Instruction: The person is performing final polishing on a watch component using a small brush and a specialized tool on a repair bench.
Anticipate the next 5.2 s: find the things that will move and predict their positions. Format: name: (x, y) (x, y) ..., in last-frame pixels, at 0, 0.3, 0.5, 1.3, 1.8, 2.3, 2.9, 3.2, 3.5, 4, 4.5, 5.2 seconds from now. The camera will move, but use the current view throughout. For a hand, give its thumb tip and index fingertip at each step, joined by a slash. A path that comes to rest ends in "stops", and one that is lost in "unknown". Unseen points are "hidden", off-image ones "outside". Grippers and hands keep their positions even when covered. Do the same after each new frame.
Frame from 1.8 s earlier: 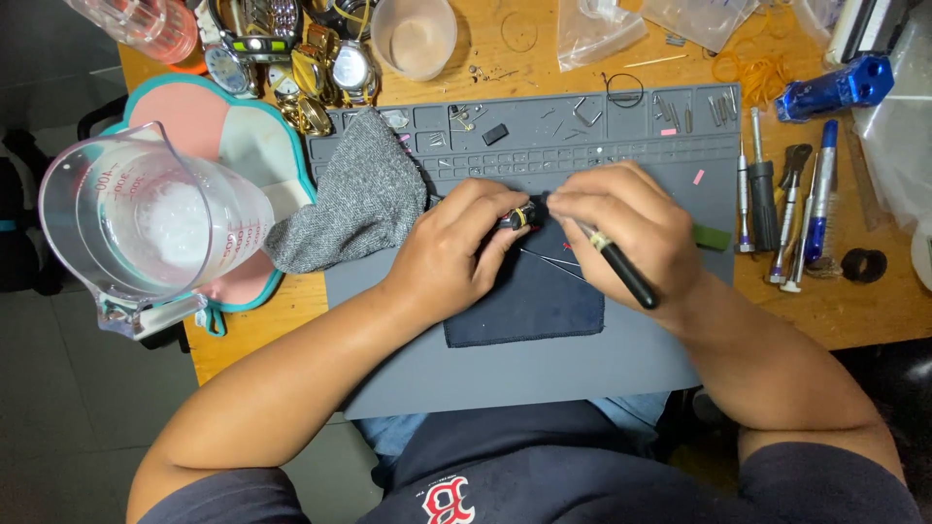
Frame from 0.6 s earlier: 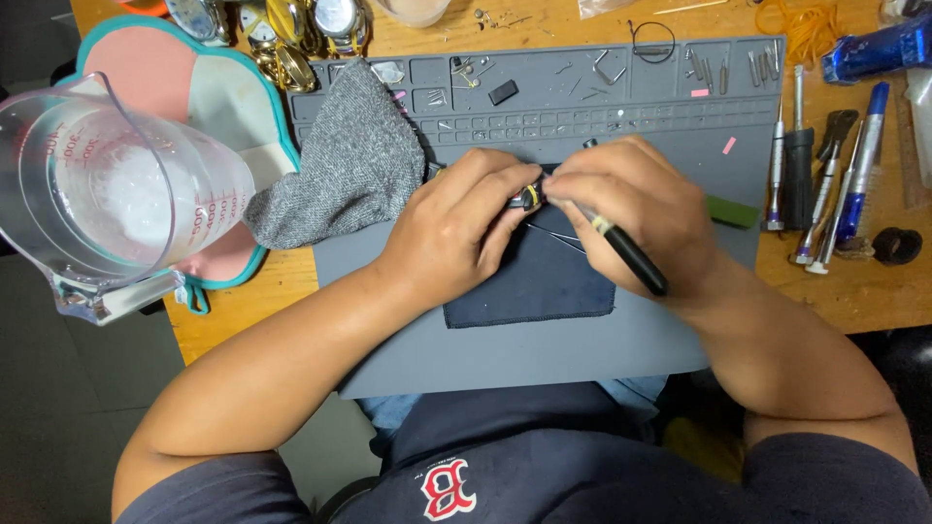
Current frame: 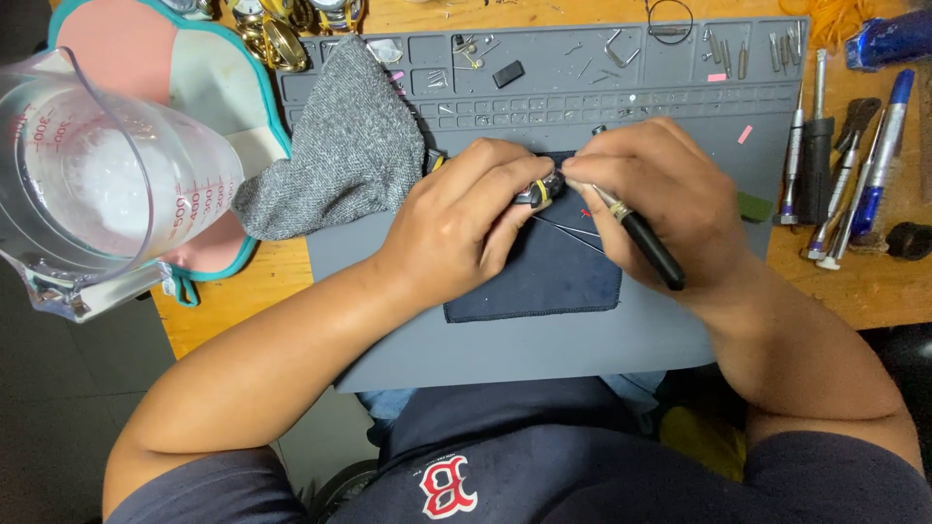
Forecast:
black watch case with yellow bands: (539, 191) (539, 188) (537, 186) (531, 185) (533, 188) (535, 191) (514, 170) (491, 176) (491, 195) (497, 214) (497, 211) (492, 207)
black-handled brush with pink bristles: (622, 214) (626, 217) (615, 218) (628, 241) (618, 243) (617, 240) (631, 200) (586, 216) (585, 216) (653, 193) (648, 189) (685, 221)
left hand: (528, 199)/(545, 162) (525, 195)/(542, 159) (530, 194)/(542, 160) (527, 193)/(540, 158) (528, 195)/(540, 160) (527, 198)/(543, 162) (523, 187)/(516, 152) (506, 187)/(499, 151) (534, 202)/(518, 190) (546, 204)/(549, 199) (545, 200)/(547, 194) (539, 201)/(539, 201)
right hand: (592, 178)/(571, 173) (588, 174)/(572, 171) (588, 167)/(566, 175) (572, 194)/(566, 194) (568, 204)/(557, 198) (571, 192)/(559, 196) (587, 160)/(566, 158) (556, 194)/(548, 195) (569, 190)/(550, 196) (567, 195)/(588, 182) (562, 195)/(584, 183) (606, 176)/(586, 161)

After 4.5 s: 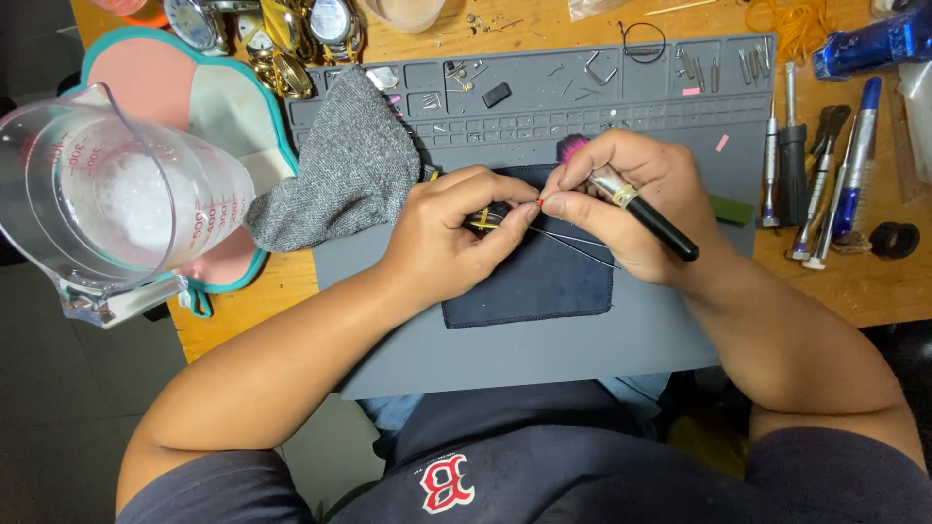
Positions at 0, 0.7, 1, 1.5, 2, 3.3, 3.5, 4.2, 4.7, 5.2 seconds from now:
black watch case with yellow bands: (488, 218) (483, 215) (481, 212) (483, 212) (481, 211) (481, 213) (480, 212) (481, 213) (471, 230) (481, 228)
black-handled brush with pink bristles: (625, 195) (657, 222) (611, 209) (602, 212) (597, 221) (618, 203) (626, 200) (623, 216) (651, 256) (650, 267)
tiny red watch pusher: (540, 202) (534, 203) (529, 195) (527, 202) (532, 197) hidden hidden hidden (523, 234) (536, 224)
left hand: (531, 207)/(533, 202) (526, 209)/(526, 209) (522, 202)/(522, 203) (522, 204)/(526, 203) (522, 202)/(525, 201) (523, 202)/(530, 197) (526, 198)/(535, 196) (528, 202)/(537, 200) (521, 234)/(522, 225) (528, 225)/(531, 220)
right hand: (548, 203)/(566, 191) (584, 184)/(566, 170) (544, 201)/(554, 197) (538, 212)/(548, 200) (534, 226)/(543, 210) (546, 191)/(549, 192) (559, 186)/(558, 192) (551, 191)/(551, 197) (564, 238)/(578, 222) (567, 228)/(576, 229)

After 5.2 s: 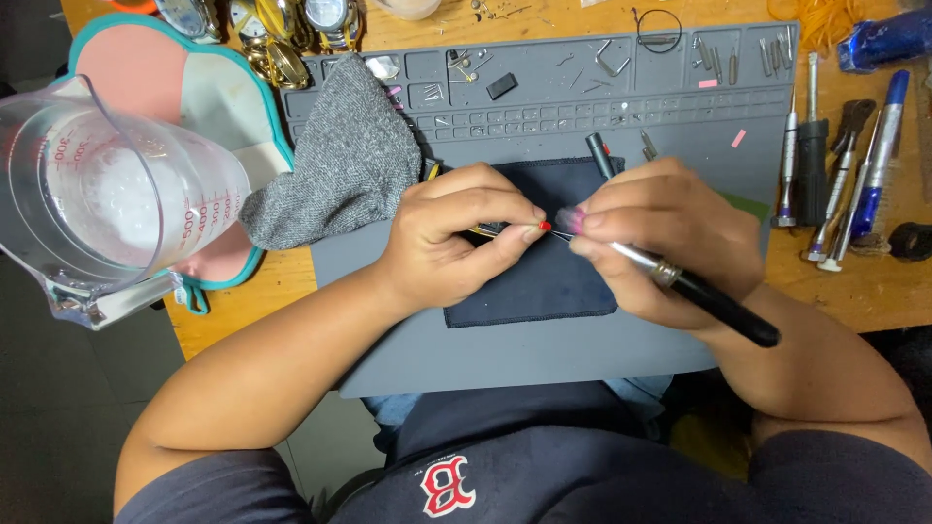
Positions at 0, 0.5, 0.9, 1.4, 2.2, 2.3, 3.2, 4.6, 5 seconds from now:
black watch case with yellow bands: (486, 229) (482, 235) (485, 237) (488, 239) (496, 259) (496, 260) (484, 256) (510, 235) (513, 236)
black-handled brush with pink bristles: (666, 274) (655, 263) (644, 274) (662, 286) (655, 300) (657, 300) (646, 276) (588, 265) (589, 266)
tiny red watch pusher: (545, 226) (537, 245) (555, 235) (566, 250) (560, 266) (559, 269) (548, 257) hidden hidden
left hand: (536, 226)/(539, 221) (529, 243)/(535, 234) (541, 233)/(550, 223) (538, 276)/(501, 209) (539, 269)/(527, 248) (546, 270)/(538, 246) (538, 257)/(539, 247) stops
right hand: (578, 230)/(588, 233) (590, 234)/(586, 226) (551, 245)/(596, 246) (567, 260)/(617, 265) (561, 268)/(603, 279) (564, 271)/(609, 279) (550, 260)/(590, 255) (534, 248)/(524, 244) (537, 264)/(523, 257)

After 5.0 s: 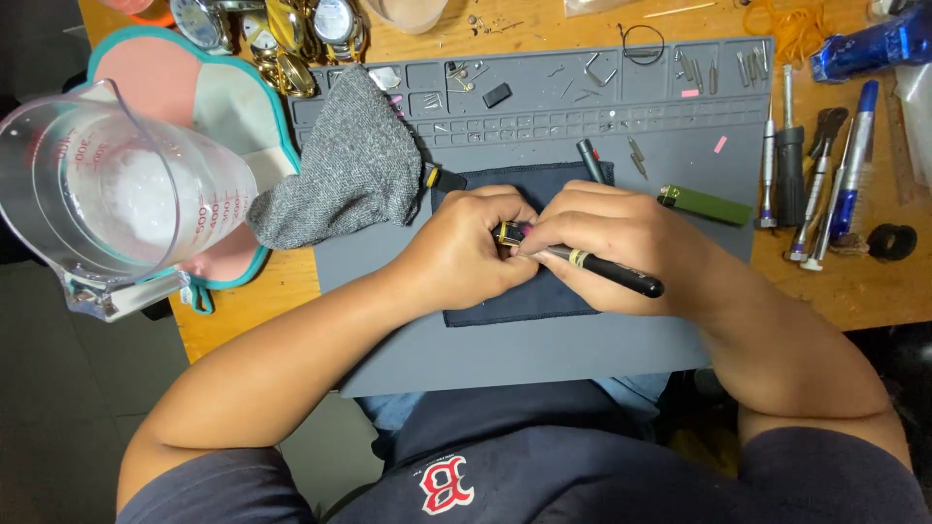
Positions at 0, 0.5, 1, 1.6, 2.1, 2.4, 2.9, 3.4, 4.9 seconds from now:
black watch case with yellow bands: (510, 234) (501, 224) (481, 230) (500, 223) (503, 223) (508, 223) (516, 239) (508, 219) (476, 238)
black-handled brush with pink bristles: (581, 259) (626, 220) (619, 249) (604, 262) (595, 261) (604, 243) (607, 224) (630, 202) (618, 204)
left hand: (527, 254)/(536, 242) (531, 233)/(531, 236) (530, 230)/(525, 224) (535, 251)/(528, 182) (528, 246)/(532, 184) (523, 248)/(514, 206) (527, 254)/(543, 179) (528, 244)/(525, 158) (496, 253)/(506, 207)
right hand: (532, 258)/(519, 251) (572, 189)/(567, 189) (534, 234)/(552, 215) (540, 220)/(550, 217) (532, 213)/(541, 230) (534, 226)/(543, 226) (534, 241)/(549, 208) (559, 221)/(576, 172) (571, 180)/(561, 170)

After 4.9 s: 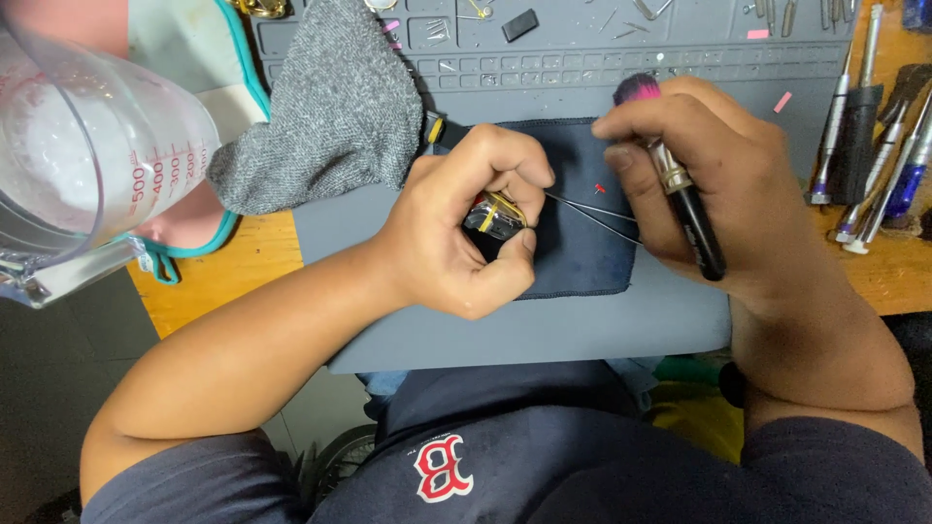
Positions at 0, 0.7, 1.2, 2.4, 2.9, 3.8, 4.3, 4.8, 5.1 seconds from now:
black watch case with yellow bands: (495, 217) (519, 192) (521, 181) (496, 190) (497, 195) (502, 191) (505, 195) (499, 190) (499, 188)
black-handled brush with pink bristles: (674, 179) (633, 215) (672, 204) (703, 231) (703, 223) (660, 233) (685, 223) (656, 211) (657, 210)
tiny red watch pusher: (600, 189) hidden hidden (564, 179) (566, 186) stops
left hand: (518, 235)/(536, 181) (552, 225)/(550, 137) (556, 203)/(552, 149) (550, 185)/(552, 190) (555, 189)/(553, 192) (551, 188)/(552, 189) (560, 189)/(558, 195) stops
right hand: (617, 145)/(604, 132) (615, 201)/(612, 199) (612, 172)/(622, 165) (631, 194)/(615, 158) (606, 193)/(623, 159) (578, 199)/(576, 195) (601, 180)/(600, 188) (593, 167)/(588, 171) (597, 157)/(593, 165)

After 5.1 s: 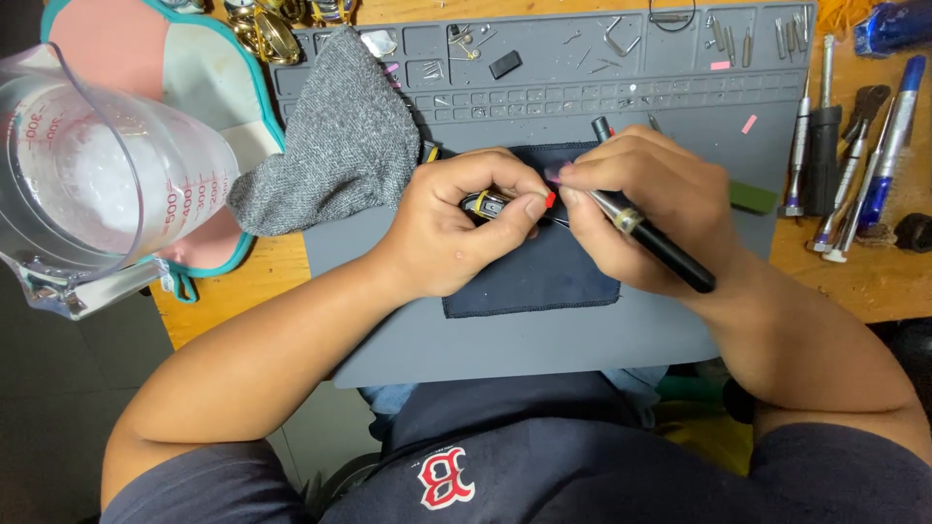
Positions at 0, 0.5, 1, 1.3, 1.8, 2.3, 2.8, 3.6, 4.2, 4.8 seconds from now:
black watch case with yellow bands: (486, 204) (485, 202) (487, 205) (485, 199) (489, 214) (501, 208) (520, 180) (514, 231) stops
black-handled brush with pink bristles: (628, 220) (623, 241) (624, 242) (619, 239) (654, 247) (656, 239) (688, 204) (645, 199) (636, 224) (641, 222)
tiny red watch pusher: hidden hidden hidden hidden hidden (530, 212) (548, 196) hidden hidden (523, 242)
tiny red watch pusher: (550, 199) (546, 199) (547, 197) (548, 196) (551, 211) (560, 199) (585, 164) (545, 180) stops
left hand: (540, 201)/(540, 208) (538, 196)/(539, 206) (539, 203)/(540, 206) (537, 197)/(538, 203) (541, 212)/(539, 218) (538, 228)/(530, 188) (534, 205)/(559, 155) (540, 184)/(537, 198) (547, 193)/(542, 206) (539, 175)/(540, 192)
right hand: (573, 175)/(568, 181) (557, 198)/(561, 197) (557, 206)/(559, 201) (560, 196)/(560, 197) (568, 209)/(575, 195) (565, 199)/(582, 190) (590, 164)/(619, 147) (555, 181)/(576, 157) (554, 198)/(560, 185) (546, 194)/(568, 178)

